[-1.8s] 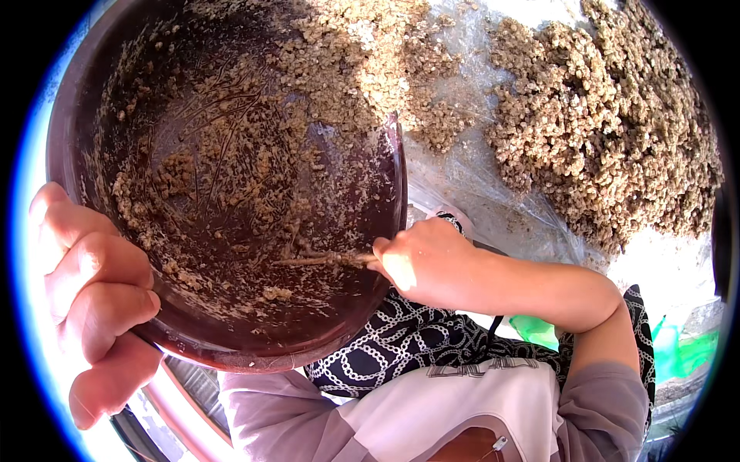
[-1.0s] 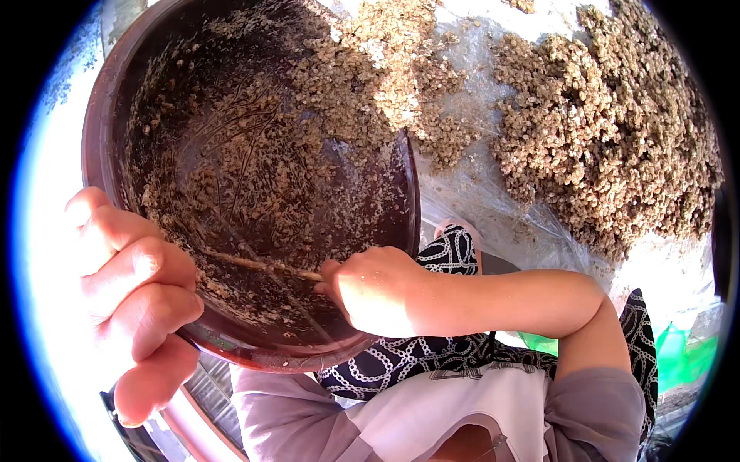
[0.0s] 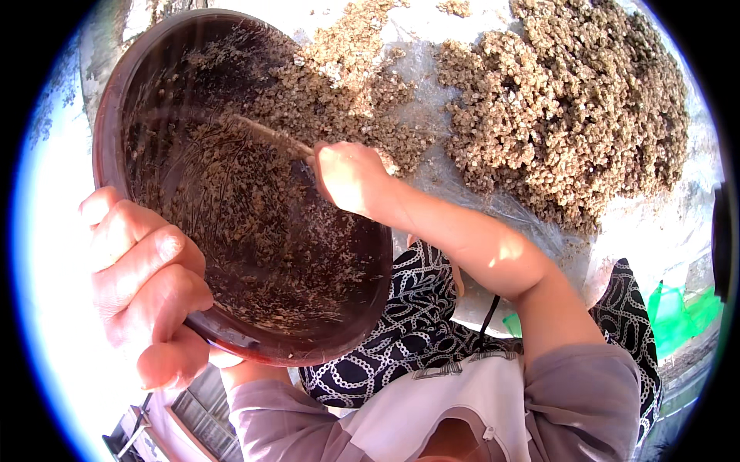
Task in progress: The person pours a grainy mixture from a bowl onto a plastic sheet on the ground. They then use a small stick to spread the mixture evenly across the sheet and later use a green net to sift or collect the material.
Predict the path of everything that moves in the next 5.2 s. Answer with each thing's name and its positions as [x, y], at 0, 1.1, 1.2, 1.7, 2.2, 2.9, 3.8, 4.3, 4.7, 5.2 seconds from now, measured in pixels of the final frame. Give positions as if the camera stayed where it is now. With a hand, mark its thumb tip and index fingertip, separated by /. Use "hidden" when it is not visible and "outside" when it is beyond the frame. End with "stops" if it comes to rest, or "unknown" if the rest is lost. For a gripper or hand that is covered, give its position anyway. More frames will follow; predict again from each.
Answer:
dark maroon basin: [243, 187] [253, 198] [260, 196] [270, 193] [262, 201] [281, 225] [240, 238] [256, 280] [264, 270] [294, 229]
pair of wooden chopsticks: [281, 139] [344, 115] [324, 185] [325, 176] [355, 166] [357, 123] [353, 157] [352, 131] [343, 145] [382, 143]
brown grainy mixture: [347, 87] [350, 65] [358, 83] [363, 88] [367, 85] [362, 74] [364, 85] [387, 66] stops
left hand: [167, 417]/[186, 289] [119, 303]/[180, 224] [130, 306]/[189, 208] [136, 365]/[196, 256] [108, 315]/[184, 250] [96, 242]/[186, 180] [146, 321]/[161, 274] [266, 380]/[240, 334] [210, 357]/[226, 321] [189, 308]/[218, 291]
right hand: [320, 183]/[325, 183] [370, 150]/[385, 156] [365, 208]/[367, 208] [362, 206]/[362, 206] [393, 188]/[398, 190] [388, 154]/[405, 162] [386, 182]/[401, 183] [366, 161]/[381, 166] [367, 170]/[383, 174] [412, 176]/[426, 174]

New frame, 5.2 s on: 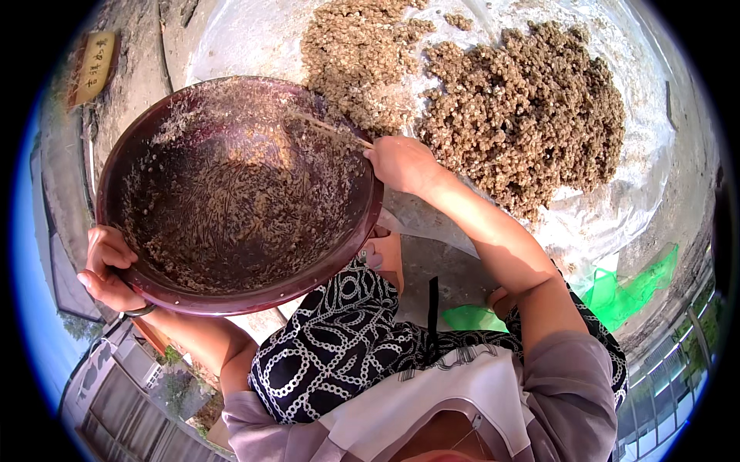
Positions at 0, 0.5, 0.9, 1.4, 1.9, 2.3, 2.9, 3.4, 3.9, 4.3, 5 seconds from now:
dark maroon basin: [239, 194] [242, 198] [245, 204] [235, 207] [249, 236] [253, 252] [265, 237] [222, 222] stops
pair of wooden chopsticks: [339, 132] [411, 21] [459, 97] [459, 97] [459, 97] [459, 97] [459, 97] [449, 76] [444, 77] [440, 68] [408, 53]
brown grainy mixture: [361, 60] [361, 60] [361, 60] [361, 60] [361, 60] [361, 60] [361, 60] [361, 60] [361, 60] [361, 60] [380, 44]
left hand: [83, 281]/[124, 268] [91, 269]/[118, 265] [116, 290]/[137, 282] [143, 264]/[143, 243] [196, 315]/[188, 298] [226, 315]/[228, 308] [250, 313]/[257, 321] [223, 141]/[220, 134] [474, 203]/[456, 195] [319, 55]/[307, 60] [265, 94]/[252, 98]
right hand: [374, 161]/[384, 164] [441, 48]/[455, 50] [391, 148]/[411, 150] [340, 195]/[345, 187] [322, 237]/[326, 218] [303, 262]/[312, 236] [297, 214]/[319, 188] [475, 115]/[474, 106] [466, 117]/[466, 112] [474, 105]/[470, 99] [452, 61]/[436, 51]

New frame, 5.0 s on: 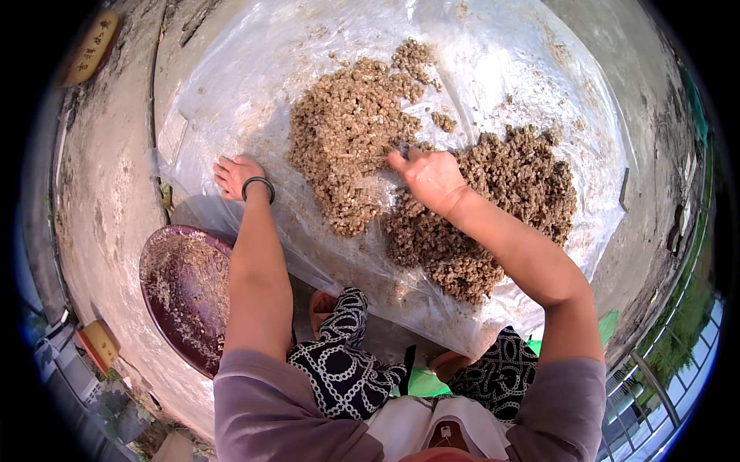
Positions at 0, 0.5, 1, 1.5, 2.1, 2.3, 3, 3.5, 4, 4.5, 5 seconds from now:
pair of wooden chopsticks: [376, 156] [413, 22] [420, 20] [536, 76] [512, 252] [527, 217] [549, 193] [559, 133] [586, 129] [592, 166] [545, 232]
brown grainy mixture: [350, 139] [359, 121] [365, 111] [416, 142] [466, 183] [468, 187] [478, 178] [476, 169] [471, 162] [478, 160] [508, 182]
left hand: [235, 158]/[221, 156] [237, 165]/[222, 163] [238, 162]/[222, 164] [240, 155]/[224, 158] [231, 130]/[210, 131] [253, 124]/[237, 111] [338, 211]/[343, 186] [328, 267]/[328, 250] [360, 268]/[362, 250] [397, 267]/[403, 250] [413, 276]/[418, 262]
right hand: [416, 168]/[403, 156] [444, 30]/[444, 25] [442, 30]/[437, 25] [555, 94]/[557, 97] [534, 264]/[544, 261] [538, 229]/[551, 226] [568, 222]/[574, 226] [577, 163]/[577, 171] [597, 150]/[596, 158] [600, 191]/[595, 197] [562, 262]/[562, 268]

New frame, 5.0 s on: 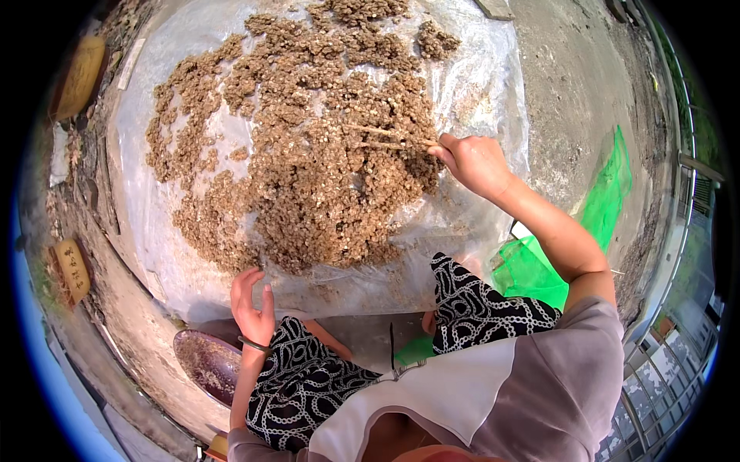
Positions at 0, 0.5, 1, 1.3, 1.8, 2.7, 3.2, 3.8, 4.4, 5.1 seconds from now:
pair of wooden chopsticks: [393, 139] [447, 52] [426, 20] [352, 10] [387, 88] [481, 158] [427, 199] [443, 216] [453, 217] [466, 256]
brown grainy mixture: [306, 144] [314, 139] [313, 133] [308, 139] [306, 152] [313, 157] [312, 179] [324, 183] [327, 194] [327, 193]
left hand: [266, 288]/[262, 276] [271, 290]/[268, 281] [275, 285]/[272, 277] [266, 307]/[261, 299] [279, 315]/[276, 307] [290, 312]/[287, 305] [304, 311]/[302, 302] [443, 303]/[447, 284] [449, 299]/[447, 296] [295, 325]/[294, 312]
right hand: [433, 150]/[453, 152] [467, 60]/[479, 68] [443, 31]/[457, 42] [375, 16]/[393, 27] [417, 98]/[435, 107] [493, 178]/[500, 190] [448, 210]/[463, 220] [470, 222]/[486, 224] [479, 222]/[495, 221] [484, 261]/[496, 259]

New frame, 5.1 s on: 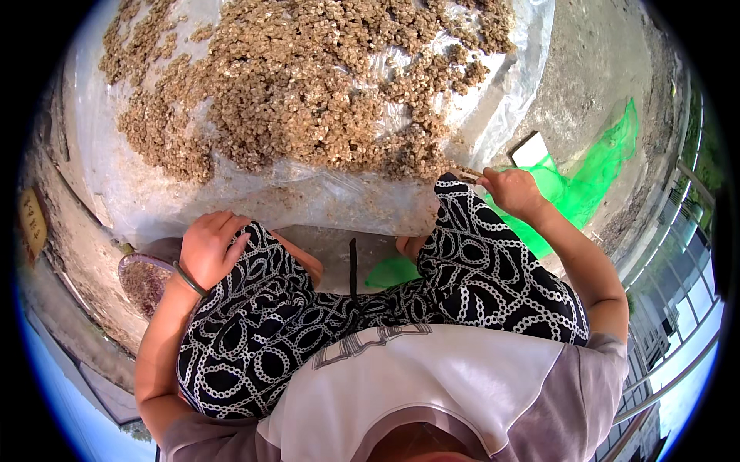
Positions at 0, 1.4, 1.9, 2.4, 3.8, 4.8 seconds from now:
pair of wooden chopsticks: [459, 172] [200, 46] outside [235, 94] [154, 94] [128, 133]
brown grainy mixture: [301, 81] [258, 82] [255, 56] [233, 55] [229, 77] [193, 70]
left hand: [246, 238]/[245, 221] [227, 240]/[218, 221] [215, 236]/[205, 217] [150, 212]/[141, 193] [101, 250]/[99, 244] [100, 249]/[100, 242]
right hand: [480, 181]/[492, 182] [220, 41]/[223, 20] outside [241, 107]/[242, 129] [168, 70]/[169, 64] [135, 124]/[152, 113]

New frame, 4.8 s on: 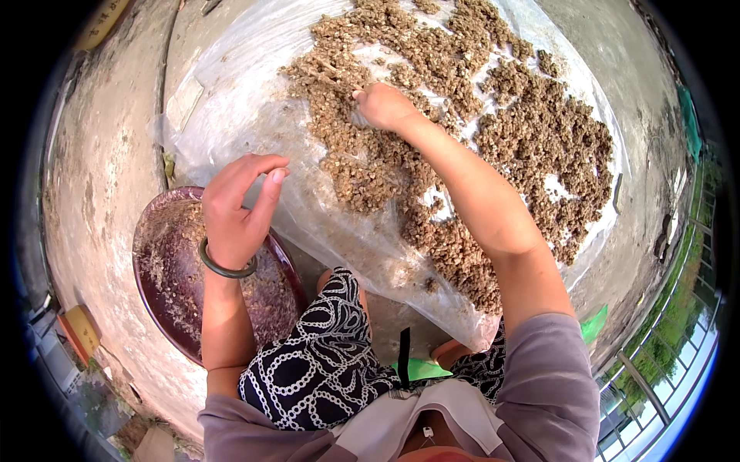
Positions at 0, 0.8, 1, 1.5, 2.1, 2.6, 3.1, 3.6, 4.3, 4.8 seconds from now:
pair of wooden chopsticks: [335, 85] [342, 88] [470, 75] [434, 169] [444, 170] [451, 190] [465, 159] [543, 96] [477, 113] [387, 129]
brown grainy mixture: [451, 133] [444, 130] [444, 135] [457, 152] [471, 157] [472, 159] [482, 158] [466, 153] [462, 154] [460, 156]
left hand: [277, 167]/[281, 159] [281, 169]/[285, 163] [296, 178]/[298, 170] [328, 184]/[332, 177] [371, 203]/[374, 195] [380, 210]/[381, 202] [386, 214]/[387, 208] [377, 214]/[378, 208] [337, 222]/[337, 214] [286, 207]/[286, 199]
right hand: [361, 94]/[370, 103] [378, 101]/[387, 106] [482, 89]/[489, 97] [452, 188]/[460, 194] [469, 186]/[474, 191] [474, 205]/[476, 211] [484, 181]/[487, 188] [532, 111]/[531, 120] [466, 129]/[462, 142] [385, 159]/[386, 173]

